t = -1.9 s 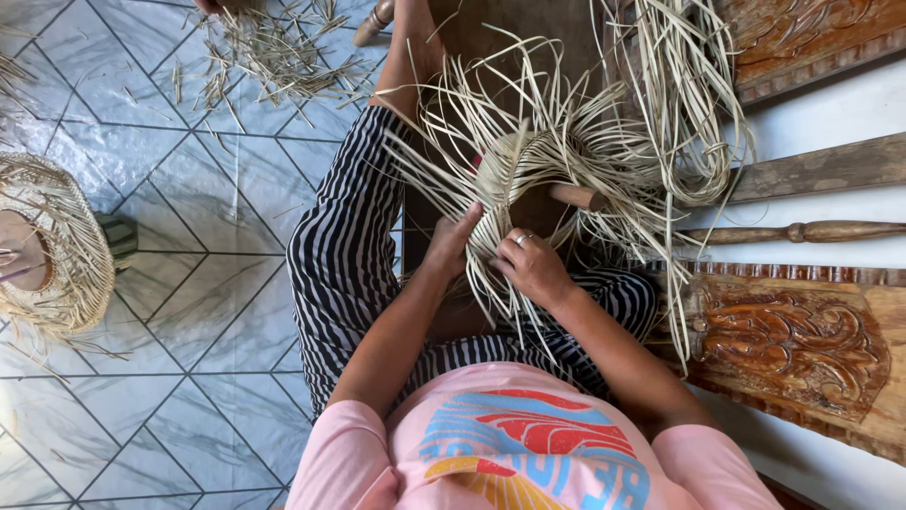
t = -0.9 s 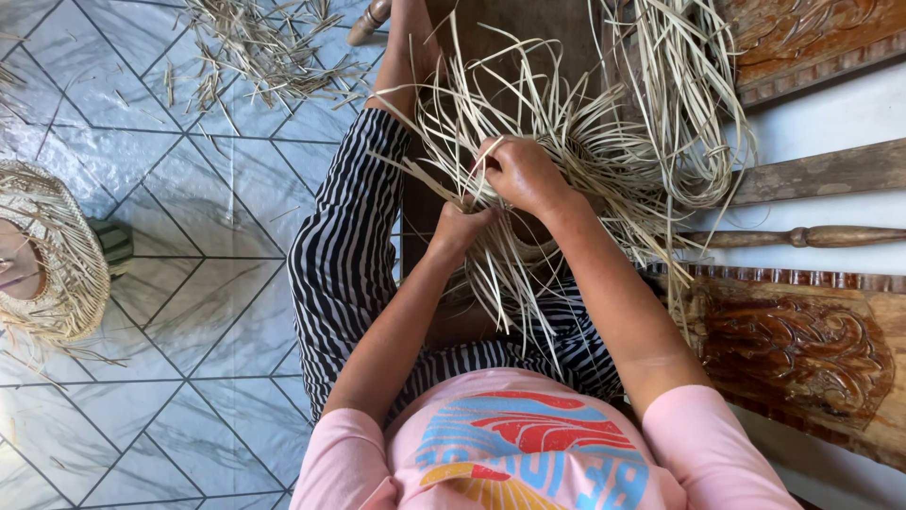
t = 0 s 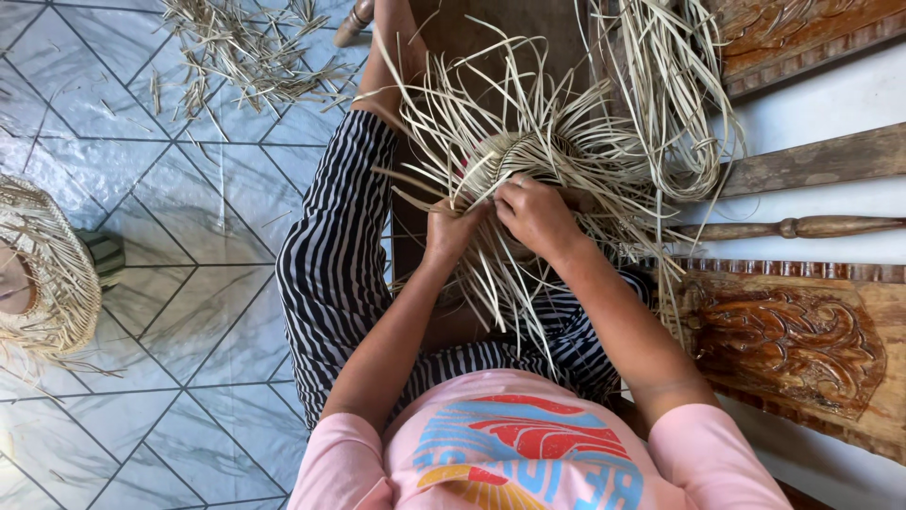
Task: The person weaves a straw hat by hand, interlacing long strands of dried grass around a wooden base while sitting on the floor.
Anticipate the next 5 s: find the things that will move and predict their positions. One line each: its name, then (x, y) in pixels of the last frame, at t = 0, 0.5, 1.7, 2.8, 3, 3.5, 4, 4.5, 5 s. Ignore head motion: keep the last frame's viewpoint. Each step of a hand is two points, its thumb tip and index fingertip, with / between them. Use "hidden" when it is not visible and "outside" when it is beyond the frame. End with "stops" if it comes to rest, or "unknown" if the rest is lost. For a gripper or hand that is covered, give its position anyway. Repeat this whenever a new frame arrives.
right hand: (493, 201)/(495, 196) (505, 198)/(507, 193) (487, 197)/(495, 193) (503, 191)/(509, 186) (496, 204)/(505, 195) (494, 188)/(494, 186) (558, 187)/(560, 188) (628, 197)/(632, 198) (606, 159)/(613, 159)

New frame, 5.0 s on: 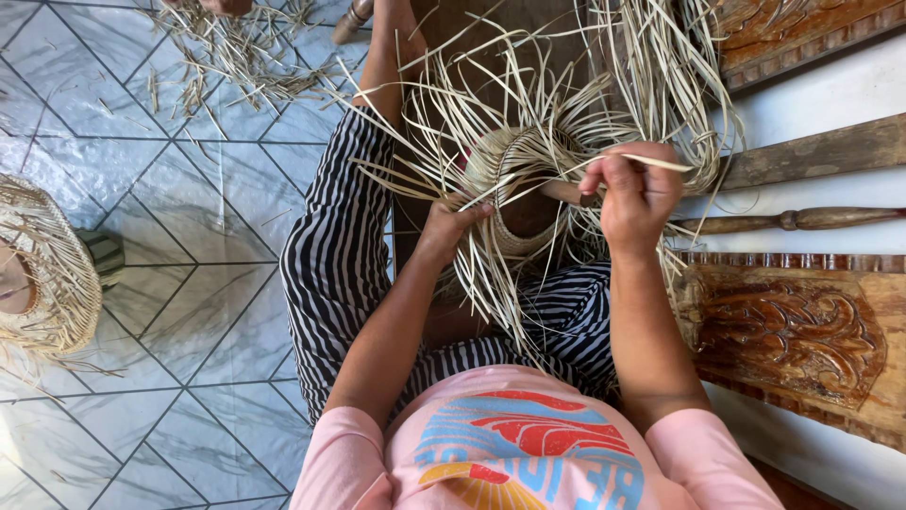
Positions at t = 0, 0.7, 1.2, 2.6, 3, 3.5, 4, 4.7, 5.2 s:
left hand: (491, 209)/(482, 199) (488, 208)/(472, 204) (451, 204)/(461, 225) (471, 212)/(464, 220) (504, 202)/(490, 198) (499, 206)/(491, 205) (503, 208)/(492, 204) (504, 213)/(493, 204) (501, 216)/(490, 205)
right hand: (608, 154)/(615, 153) (606, 212)/(609, 217) (458, 280)/(468, 279) (515, 190)/(510, 181) (489, 176)/(486, 176) (556, 151)/(577, 91) (554, 171)/(589, 135) (513, 208)/(511, 199) (510, 202)/(512, 199)

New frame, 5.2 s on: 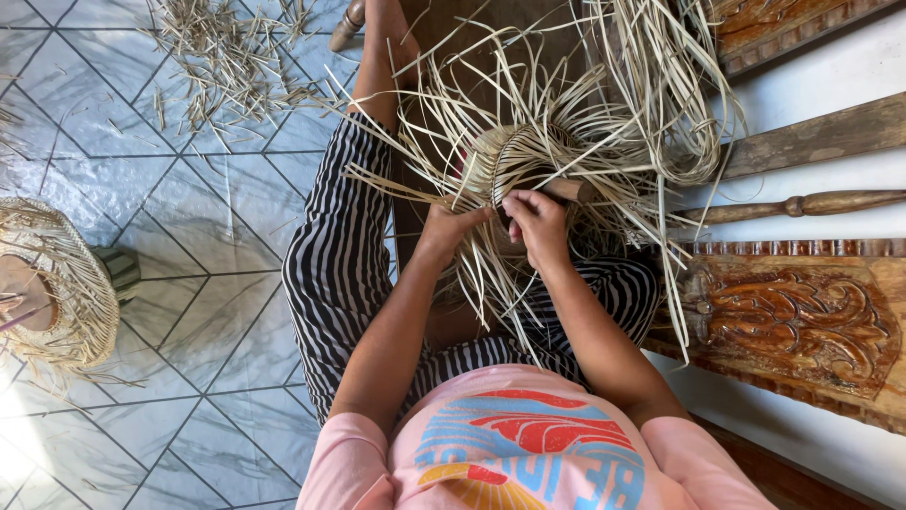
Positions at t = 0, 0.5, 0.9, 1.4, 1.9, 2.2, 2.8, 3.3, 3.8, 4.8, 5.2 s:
right hand: (506, 201)/(508, 198) (506, 200)/(508, 201) (508, 213)/(506, 204) (506, 210)/(501, 201) (513, 224)/(503, 213) (508, 234)/(498, 209) (508, 216)/(508, 200) (491, 200)/(496, 198) (452, 194)/(460, 200) (562, 125)/(563, 120) (539, 243)/(534, 233)

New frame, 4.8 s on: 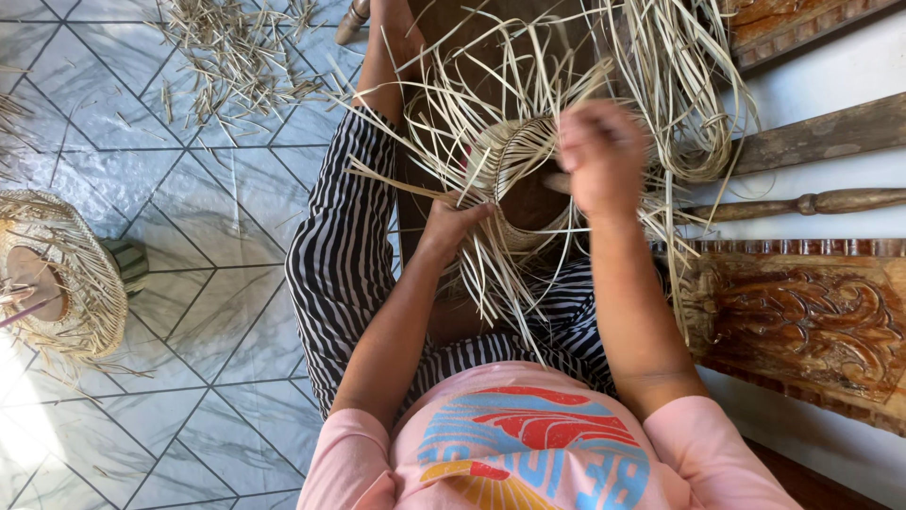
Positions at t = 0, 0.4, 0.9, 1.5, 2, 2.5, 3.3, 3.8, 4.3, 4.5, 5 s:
right hand: (567, 120)/(569, 115) (543, 240)/(539, 229) (540, 259)/(554, 259) (528, 214)/(525, 199) (483, 151)/(487, 162) (415, 130)/(420, 138) (603, 127)/(609, 124) (507, 205)/(504, 194) (500, 206)/(509, 204) (501, 213)/(507, 209) (492, 196)/(497, 198)

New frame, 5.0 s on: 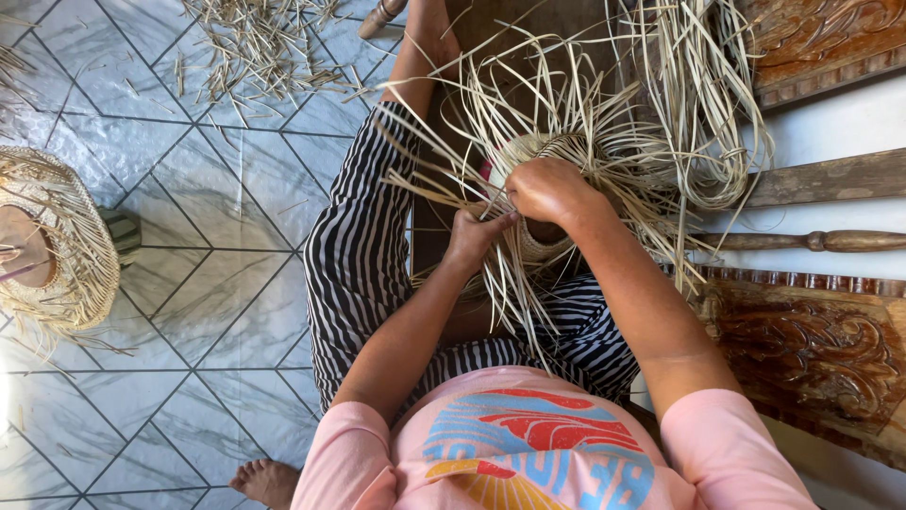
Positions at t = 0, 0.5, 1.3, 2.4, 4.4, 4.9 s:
partly woven straw hat: (541, 197) (540, 199) (541, 201) (538, 205) (555, 212) (555, 212)
long dried grass strand: hidden hidden hidden hidden (485, 290) (505, 223)
left hand: (521, 217)/(510, 212) (519, 215)/(508, 205) (513, 223)/(498, 211) (497, 229)/(488, 226) (9, 262)/(2, 236) (520, 286)/(562, 251)
right hand: (512, 203)/(515, 206) (480, 133)/(482, 142) (519, 464)/(498, 464) (509, 293)/(504, 288) outside (554, 310)/(553, 308)

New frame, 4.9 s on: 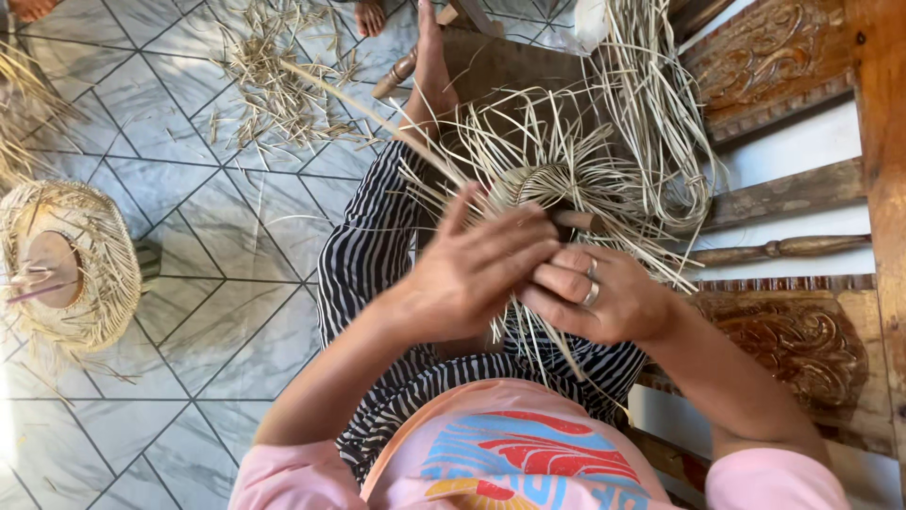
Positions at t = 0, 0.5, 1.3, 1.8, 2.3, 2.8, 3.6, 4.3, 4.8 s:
partly woven straw hat: (538, 205) (538, 205) (538, 205) (538, 205) (538, 205) (538, 205) (538, 205) (529, 220) (528, 221)
long dried grass strand: (488, 213) (593, 233) (600, 212) (601, 172) (588, 257) (554, 230) (546, 252) (659, 279) (661, 277)
left hand: (502, 265)/(534, 233) (442, 225)/(444, 230) (487, 283)/(503, 272) (394, 292)/(419, 287) (431, 274)/(451, 268) (479, 294)/(473, 302) (401, 298)/(403, 307) (464, 260)/(471, 251) (473, 261)/(472, 255)
right hand: (532, 287)/(530, 284) (695, 249)/(692, 243) (520, 271)/(507, 260) (708, 104)/(691, 114) (494, 271)/(486, 271) (502, 274)/(508, 280) (491, 265)/(494, 266) (478, 253)/(470, 248) (479, 251)/(478, 245)

